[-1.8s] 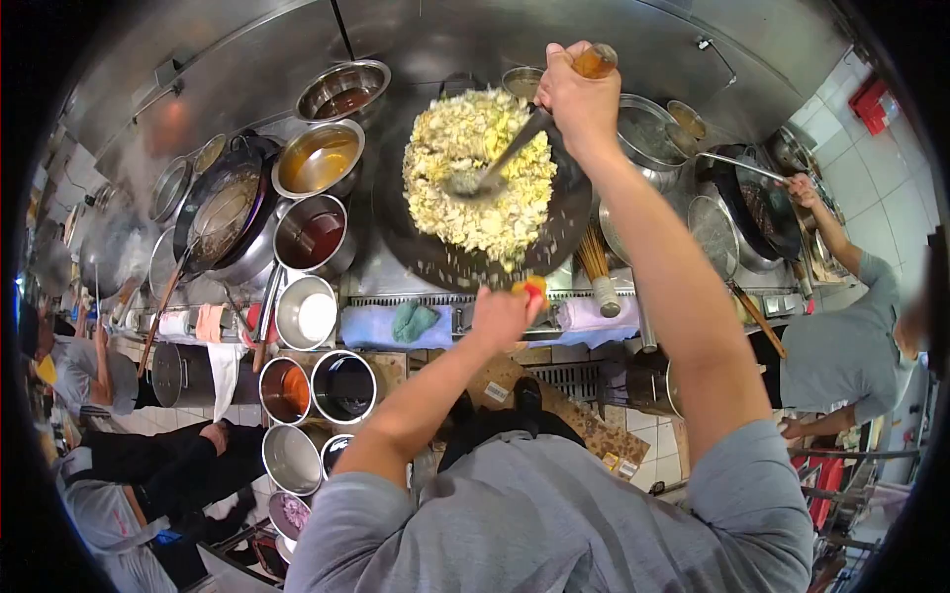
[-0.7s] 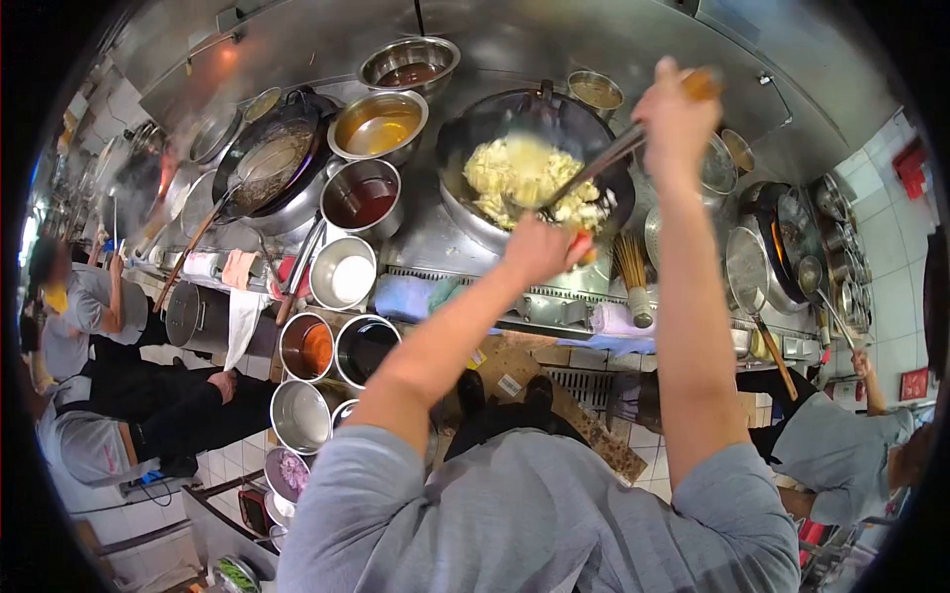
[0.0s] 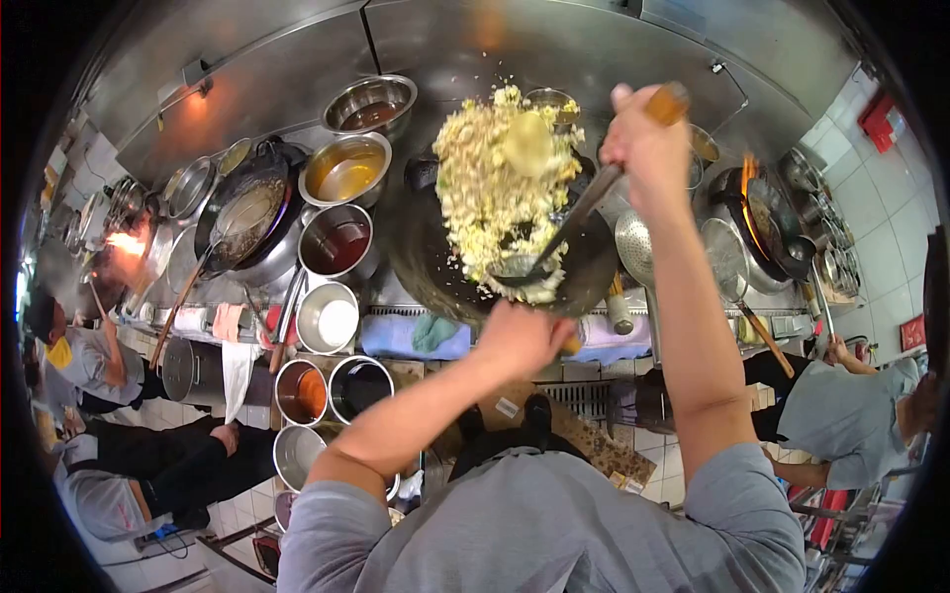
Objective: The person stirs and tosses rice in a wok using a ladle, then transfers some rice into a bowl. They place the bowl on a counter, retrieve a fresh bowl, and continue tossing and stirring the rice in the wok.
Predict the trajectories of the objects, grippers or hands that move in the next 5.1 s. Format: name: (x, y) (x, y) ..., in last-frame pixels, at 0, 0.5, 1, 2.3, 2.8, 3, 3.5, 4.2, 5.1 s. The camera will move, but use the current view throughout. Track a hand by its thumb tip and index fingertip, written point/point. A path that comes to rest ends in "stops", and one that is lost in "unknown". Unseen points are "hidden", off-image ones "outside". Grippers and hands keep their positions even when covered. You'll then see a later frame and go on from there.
black wok: (502, 225) (520, 205) (507, 202) (501, 174) (509, 174) stops
metal ladle with wooden handle: (580, 208) (616, 190) (580, 192) (568, 132) (551, 122) (533, 132) (560, 151) (556, 156) (575, 112)
egg fried rice: (505, 185) (508, 186) (505, 199) (485, 168) (506, 169) stops
left hand: (572, 321)/(549, 327) (577, 269)/(552, 275) (572, 259)/(547, 267) (542, 255)/(526, 247) stops
right hand: (617, 85)/(630, 106) (659, 65)/(670, 92) (627, 83)/(640, 108) (618, 31)/(626, 58) (553, 32)/(563, 53) (536, 44)/(539, 59) (573, 68)/(578, 94) (586, 89)/(599, 114) (598, 25)/(601, 43)

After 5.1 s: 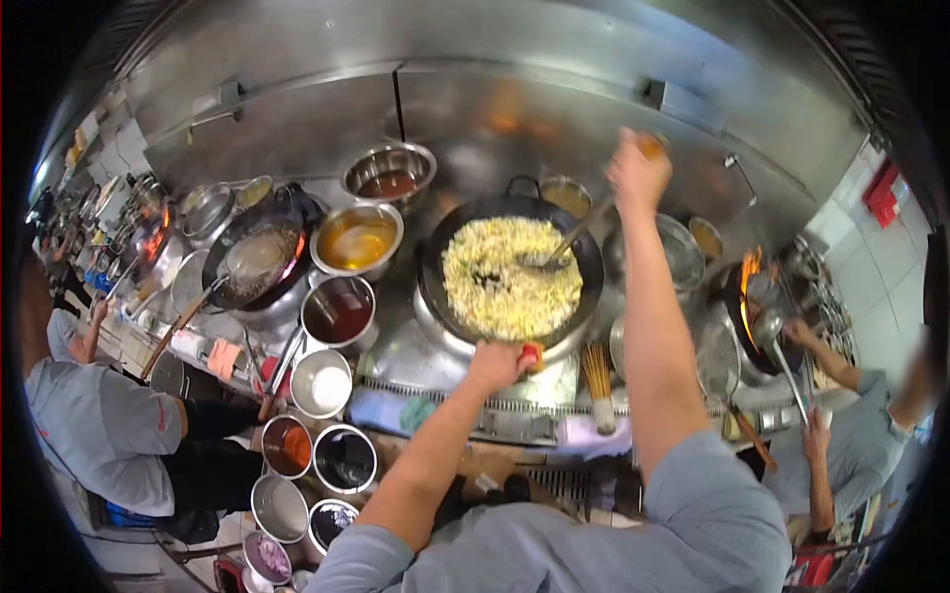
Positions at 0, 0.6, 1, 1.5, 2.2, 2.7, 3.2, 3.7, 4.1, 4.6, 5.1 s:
metal ladle with wooden handle: (583, 224) (583, 214) (540, 230) (533, 274) (560, 265) (523, 259) (543, 216) (540, 244) (588, 281) (575, 251) (524, 253)
right hand: (618, 133)/(618, 153) (623, 128)/(619, 147) (547, 140)/(556, 156) (565, 202)/(578, 226) (613, 190)/(612, 210) (550, 201)/(559, 219) (559, 120)/(569, 140) (561, 179)/(575, 201) (611, 214)/(625, 234) (621, 169)/(619, 192) (545, 188)/(558, 209)

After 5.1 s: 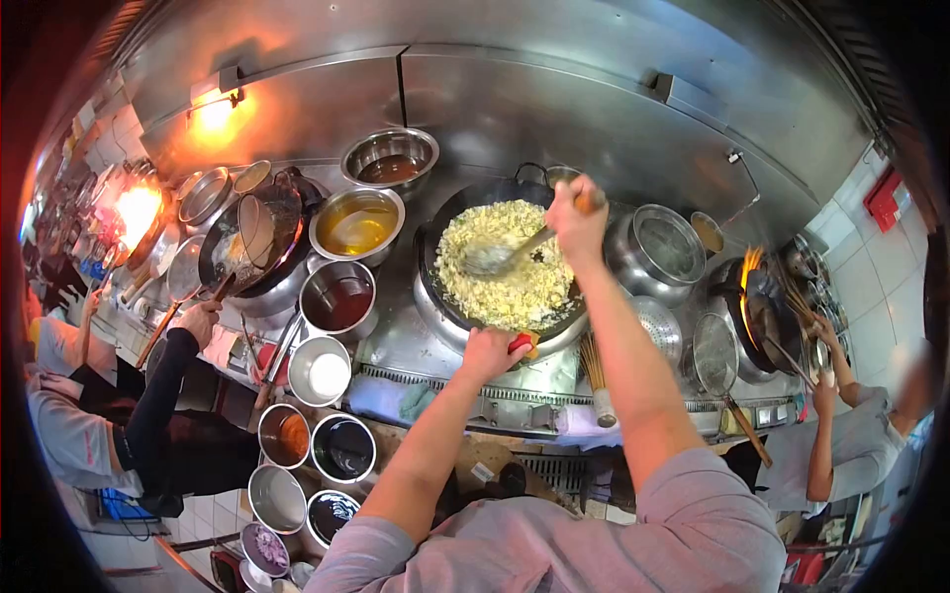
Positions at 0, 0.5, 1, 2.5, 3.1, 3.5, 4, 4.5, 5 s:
black wok: (508, 259) (513, 261) (514, 264) (505, 312) (502, 298) (504, 291) (509, 302) (510, 321) (511, 333)
metal ladle with wooden handle: (531, 242) (561, 204) (559, 249) (596, 294) (548, 303) (543, 303) (559, 304) (574, 328) (592, 340)
egg fried rice: (505, 264) (510, 268) (513, 274) (502, 303) (509, 271) (505, 281) (515, 269) (518, 270) (517, 284)
left hand: (530, 344)/(513, 342) (525, 347)/(507, 343) (524, 343)/(510, 340) (565, 351)/(537, 353) (538, 408)/(519, 410) (546, 384)/(526, 387) (542, 412)/(524, 412) (544, 429)/(525, 426) (563, 429)/(544, 423)
right hand: (555, 176)/(567, 198) (607, 130)/(607, 152) (622, 171)/(622, 193) (644, 177)/(657, 200) (619, 243)/(628, 257) (614, 243)/(623, 256) (624, 244)/(636, 259) (642, 261)/(656, 276) (659, 244)/(674, 260)

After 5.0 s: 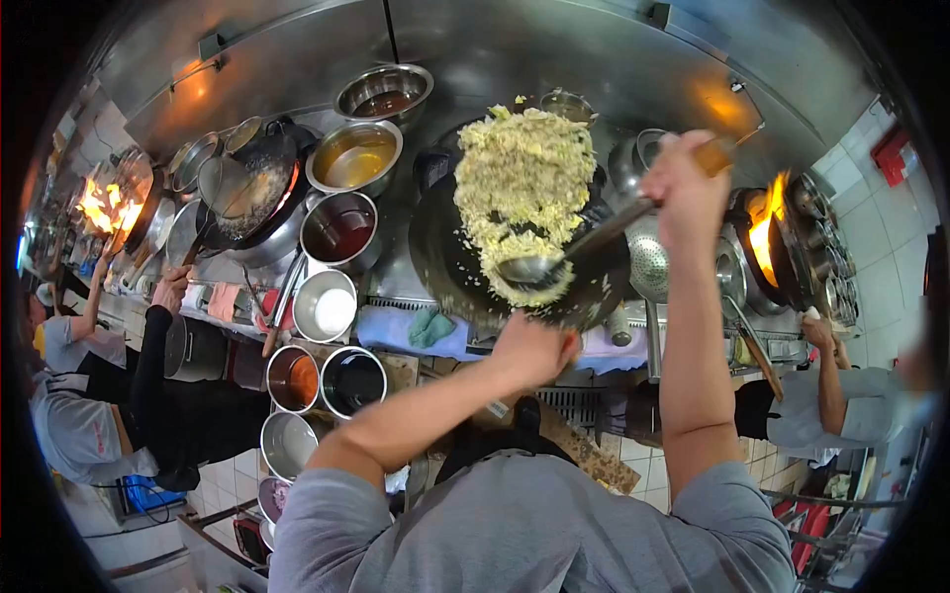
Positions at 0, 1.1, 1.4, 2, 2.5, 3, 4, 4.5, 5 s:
black wok: (520, 240) (516, 177) stops
metal ladle with wooden handle: (606, 230) (602, 109) (598, 147) (588, 124) (570, 131) (548, 171) (598, 139) (556, 137) (525, 131)
egg fried rice: (522, 190) (509, 181) (510, 170) (519, 172) (522, 178) (511, 178) (518, 172) stops
left hand: (580, 340)/(560, 335) (550, 263)/(533, 258) (534, 262)/(523, 249) (543, 260)/(521, 259) stops
right hand: (667, 131)/(683, 147) outside/(701, 28) (650, 46)/(660, 78) (634, 38)/(637, 56) (562, 30)/(572, 49) (562, 121)/(575, 146) (662, 58)/(661, 80) (562, 43)/(569, 63) (520, 55)/(531, 72)

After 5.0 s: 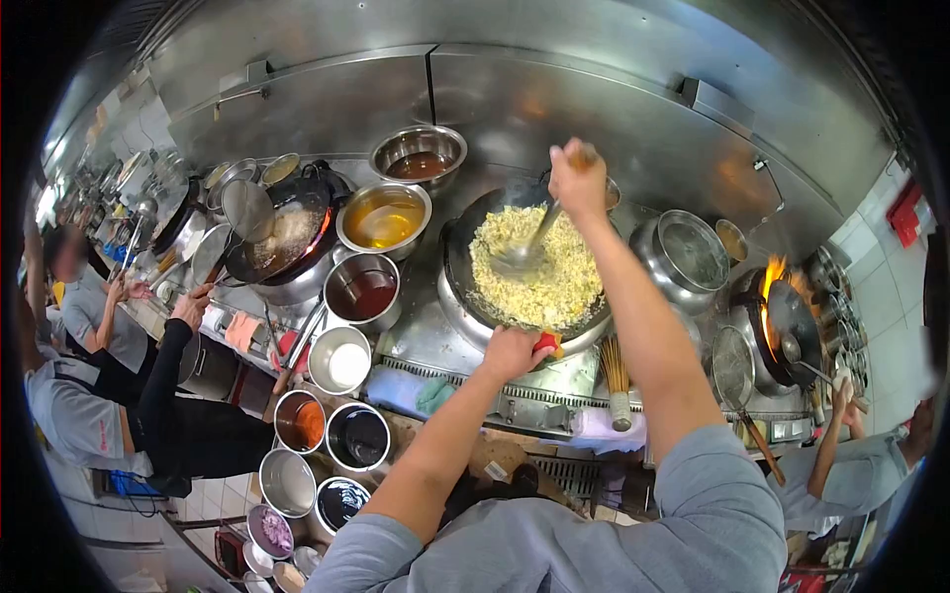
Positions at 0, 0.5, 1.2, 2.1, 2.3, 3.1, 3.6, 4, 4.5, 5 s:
black wok: (534, 264) (532, 263) (537, 268) (529, 324) (530, 289) (526, 286) (532, 298) (532, 294) (534, 308) (522, 339)
metal ladle with wooden handle: (546, 224) (560, 192) (582, 257) (623, 313) (574, 290) (566, 304) (583, 299) (583, 299) (592, 307) (597, 339)
egg fried rice: (536, 267) (538, 270) (540, 276) (525, 302) (531, 275) (524, 290) (536, 261) (536, 271) (542, 257) (528, 279)
left hand: (552, 347)/(534, 340) (553, 348)/(537, 341) (554, 346)/(535, 346) (578, 388)/(554, 385) (561, 398)/(544, 398) (568, 374)/(549, 373) (553, 416)/(536, 414) (562, 404)/(545, 402) (562, 416)/(545, 415) (564, 439)/(545, 435)
right hand: (548, 146)/(557, 164) (590, 116)/(586, 133) (628, 199)/(629, 223) (697, 175)/(702, 207) (655, 225)/(651, 243) (647, 228)/(649, 247) (668, 249)/(672, 268) (658, 254)/(662, 271) (675, 255)/(677, 275) (685, 259)/(692, 279)

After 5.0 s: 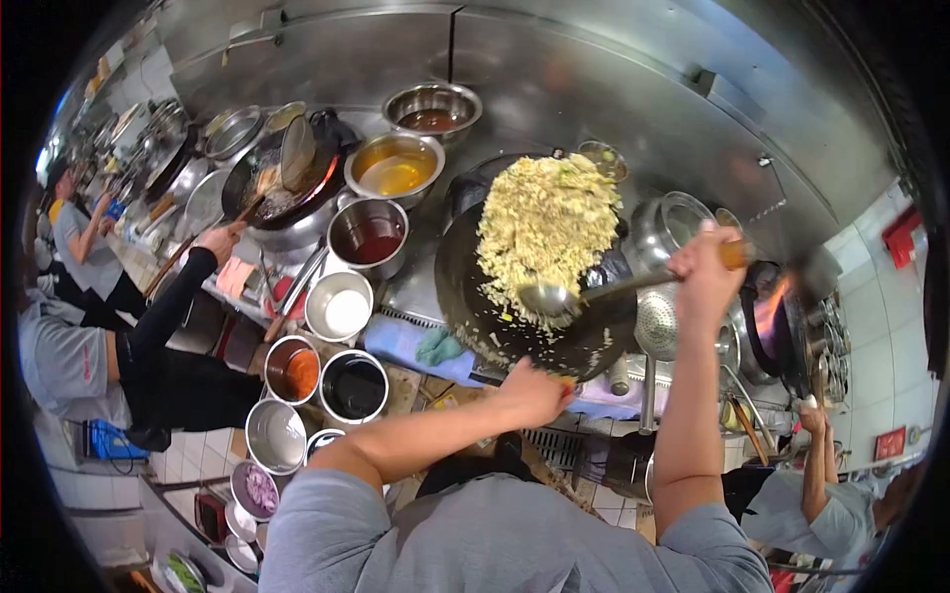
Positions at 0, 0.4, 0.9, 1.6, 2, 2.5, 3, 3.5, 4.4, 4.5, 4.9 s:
black wok: (536, 289) (541, 257) (547, 218) (550, 216) (545, 218) (547, 215) (553, 219) (545, 218) (551, 221) stops
metal ladle with wooden handle: (620, 286) (606, 194) (603, 193) (635, 179) (578, 177) (634, 209) (634, 203) (585, 220) (583, 265) (585, 280) (554, 220)
left hand: (573, 392)/(552, 388) (578, 350)/(559, 348) (556, 308)/(546, 295) (557, 300)/(544, 290) (556, 302)/(540, 294) (555, 303)/(539, 296) (556, 303)/(537, 300) (557, 302)/(537, 298) (554, 298)/(542, 291) stops
right hand: (707, 219)/(711, 238) (686, 118)/(690, 138) (650, 104)/(649, 124) (670, 111)/(669, 130) (608, 98)/(610, 115) (654, 115)/(658, 136) (694, 143)/(686, 163) (619, 181)/(629, 203) (589, 328)/(596, 308) (601, 346)/(611, 315) (557, 265)/(559, 250)

